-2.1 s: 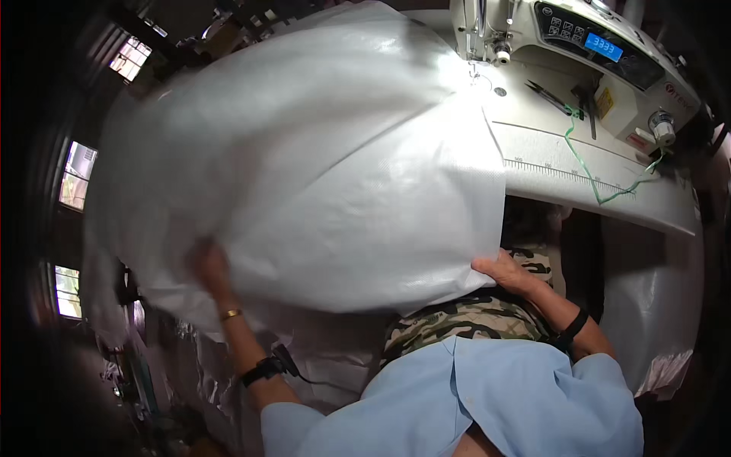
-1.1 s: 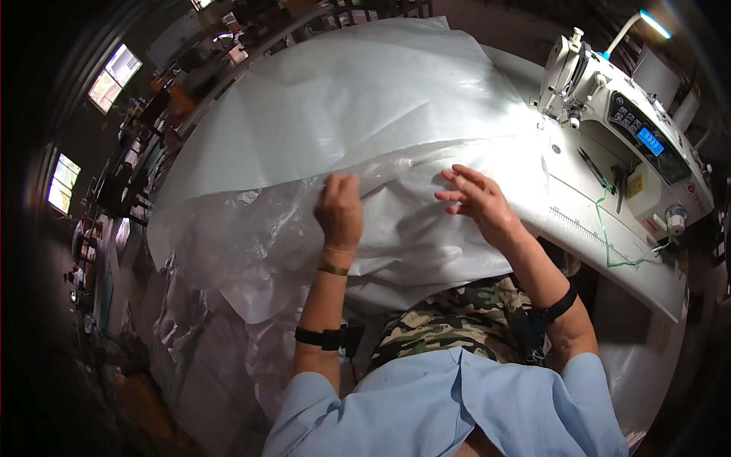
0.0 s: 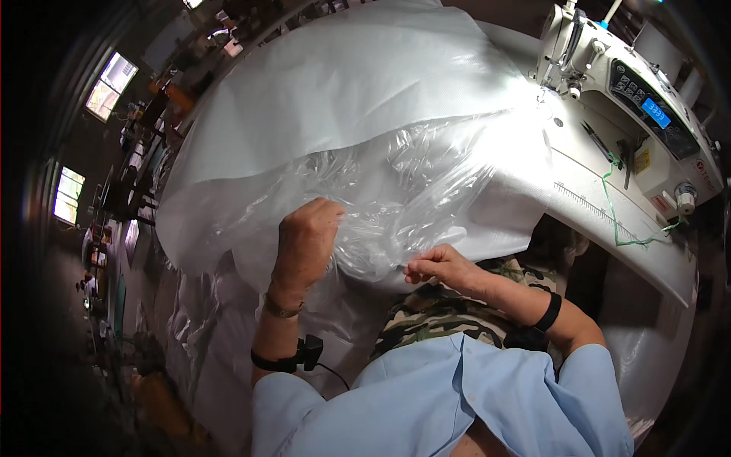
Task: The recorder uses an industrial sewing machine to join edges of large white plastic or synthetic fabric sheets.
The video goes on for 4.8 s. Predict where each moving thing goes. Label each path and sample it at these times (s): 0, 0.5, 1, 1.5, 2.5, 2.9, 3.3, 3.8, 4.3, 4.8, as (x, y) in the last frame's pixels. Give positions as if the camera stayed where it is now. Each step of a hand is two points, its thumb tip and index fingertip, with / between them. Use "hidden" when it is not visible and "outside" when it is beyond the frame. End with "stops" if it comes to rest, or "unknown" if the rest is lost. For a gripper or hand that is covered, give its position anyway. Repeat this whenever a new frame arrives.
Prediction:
clear plastic liner: (360, 206) (339, 216) (341, 212) (308, 141) (265, 108) (268, 127) (301, 164) (307, 172) (280, 184) (285, 228)
left hand: (336, 217)/(339, 211) (244, 240)/(246, 232) (282, 147)/(284, 149) (201, 34)/(206, 26) (72, 153)/(69, 153) (95, 159)/(93, 157) (103, 126)/(107, 120) (128, 130)/(117, 89) (271, 248)/(259, 220) (309, 333)/(305, 314)
right hand: (408, 263)/(404, 276) (426, 209)/(425, 191) (390, 231)/(402, 220) (497, 114)/(483, 114) (531, 152)/(523, 140) (572, 170)/(574, 167) (565, 185)/(555, 167) (414, 197)/(402, 183) (436, 115)/(443, 116) (407, 211)/(406, 208)

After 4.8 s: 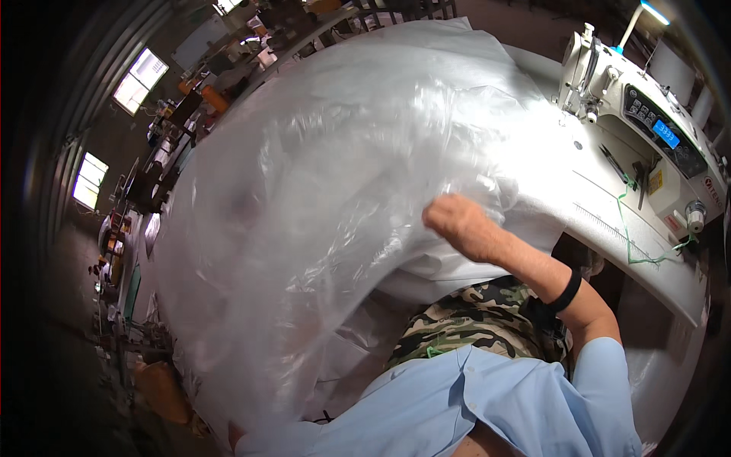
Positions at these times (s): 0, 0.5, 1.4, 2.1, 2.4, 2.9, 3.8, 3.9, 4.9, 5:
large white woven sheet: (377, 126) (377, 126) (377, 126) (377, 126) (377, 126) (445, 128) (544, 154) (551, 165) (534, 193) (548, 193)
clear plastic liner: (314, 234) (354, 258) (348, 239) (375, 270) (558, 306) (558, 306) (558, 306) (558, 306) (558, 306) (544, 308)
left hand: (330, 336)/(327, 317) (382, 264)/(391, 231) (173, 230)/(173, 232) (113, 200)/(115, 194) (271, 162)/(276, 142) (348, 146)/(364, 130) (517, 208)/(517, 224) (497, 287)/(499, 287) (517, 240)/(515, 242) (523, 235)/(520, 239)
right hand: (435, 223)/(435, 220) (451, 274)/(455, 271) (581, 268)/(582, 266) (452, 223)/(448, 194) (429, 283)/(423, 274) (479, 219)/(490, 181) (520, 169)/(530, 159) (536, 185)/(545, 172) (526, 256)/(539, 238) (515, 248)/(527, 229)

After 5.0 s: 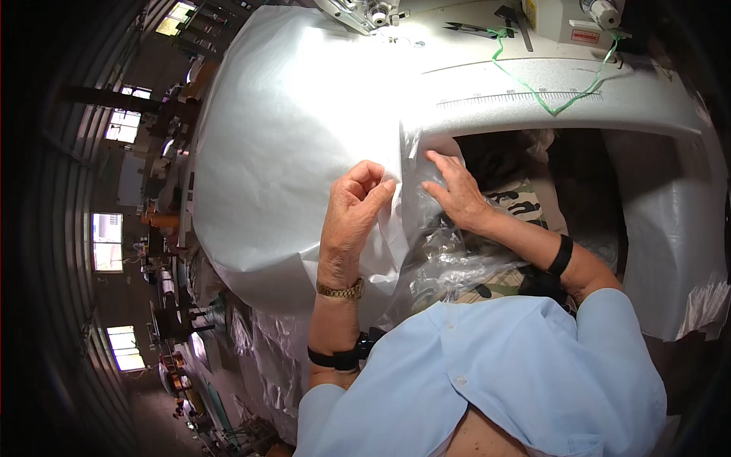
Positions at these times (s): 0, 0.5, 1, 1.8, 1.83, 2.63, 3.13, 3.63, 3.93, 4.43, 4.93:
large white woven sheet: (303, 160) (298, 161) (295, 169) (301, 170) (300, 170) (297, 168) (295, 161) (287, 162) (291, 166) (301, 170) (293, 176)
clear plastic liner: (432, 246) (406, 239) (387, 258) (365, 256) (362, 255) (358, 256) (357, 249) (316, 266) (311, 264) (297, 265) (287, 279)
left hand: (392, 179)/(392, 184) (390, 185)/(389, 188) (406, 201)/(401, 187) (384, 197)/(380, 194) (379, 194)/(375, 195) (376, 184)/(383, 190) (371, 183)/(370, 193) (375, 184)/(375, 194) (379, 186)/(380, 195) stops
right hand: (427, 183)/(429, 156) (427, 218)/(430, 219) (401, 215)/(399, 201) (401, 216)/(409, 219) (400, 216)/(409, 220) (389, 229)/(381, 218) (370, 288)/(359, 278) (387, 180)/(383, 152) (394, 200)/(392, 192) (442, 183)/(444, 185) (380, 245)/(401, 245)

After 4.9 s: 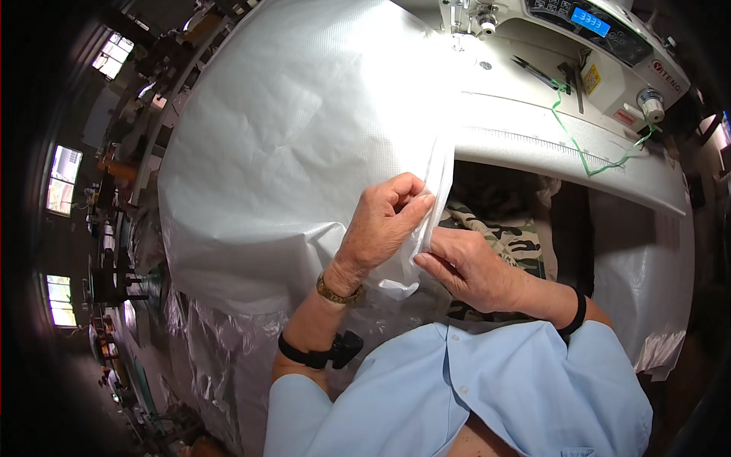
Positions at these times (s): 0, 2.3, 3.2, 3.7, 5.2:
large white woven sheet: (308, 154) (303, 164) (303, 140) stops
clear plastic liner: (400, 308) (361, 310) hidden hidden (390, 293)
left hand: (430, 197)/(426, 206) (411, 223)/(411, 221) (400, 230)/(412, 203) (400, 238)/(409, 197) (393, 204)/(397, 185)
right hand: (416, 260)/(435, 264) (408, 181)/(392, 167) (469, 88)/(453, 84) (456, 79)/(451, 78) (451, 80)/(451, 78)

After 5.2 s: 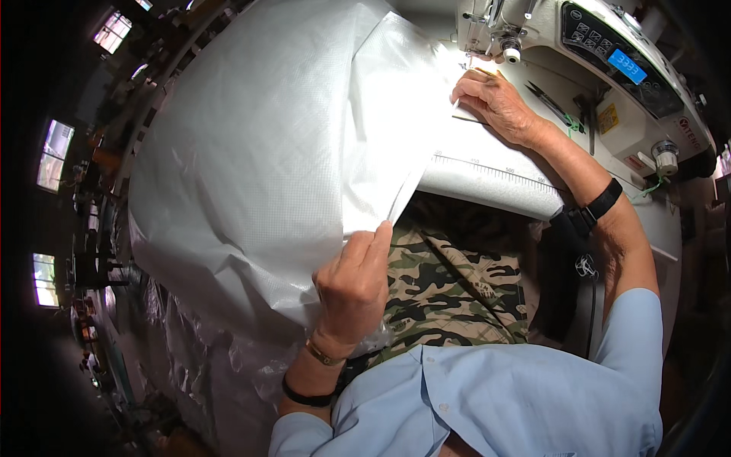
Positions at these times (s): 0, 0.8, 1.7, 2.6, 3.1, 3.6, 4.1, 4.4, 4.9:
large white woven sheet: (291, 160) (303, 162) (301, 158) (296, 145) (292, 134) (260, 147) stops
clear plastic liner: (371, 339) hidden hidden (400, 300) (410, 255) (421, 243) (427, 237) (425, 239) (428, 242)
left hand: (380, 243)/(386, 225) (468, 264)/(475, 246) (441, 261)/(448, 234) (451, 183)/(452, 188) (458, 114)/(456, 115) (462, 107)/(461, 104) stops
right hand: (457, 101)/(457, 99) (470, 102)/(467, 96) (463, 112)/(473, 99) (473, 104)/(469, 103) (471, 105)/(466, 103) (473, 102)/(467, 96) (475, 107)/(469, 97) (479, 108)/(471, 97) (482, 107)/(474, 96)

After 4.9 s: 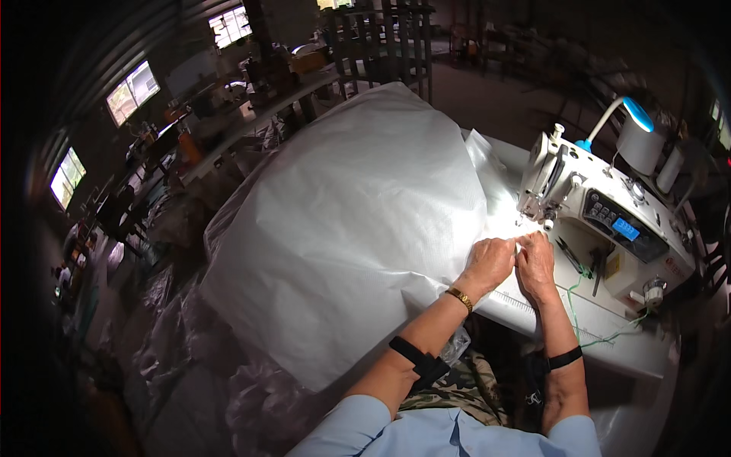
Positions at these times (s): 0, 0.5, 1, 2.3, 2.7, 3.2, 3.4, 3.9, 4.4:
large white woven sheet: (348, 228) (368, 239) (371, 238) (398, 258) (409, 269) (401, 277) stops
clear plastic liner: (455, 345) (447, 345) (424, 355) (423, 331) (423, 331) (441, 359) (415, 363) (425, 372) (426, 368)
left hand: (508, 252)/(510, 248) (507, 252)/(505, 243) (435, 252)/(429, 228) (422, 243)/(424, 227) (423, 253)/(423, 232) (441, 359)/(452, 342) (380, 359)/(379, 339) (392, 385)/(381, 378) (391, 337)/(392, 325)
right hand: (521, 252)/(517, 242) (510, 280)/(517, 257) (426, 343)/(422, 342) (486, 376)/(475, 375) (510, 387)/(516, 390) (462, 350)/(457, 350) (447, 371)/(443, 373) (447, 386)/(442, 390) (447, 381)/(443, 386)

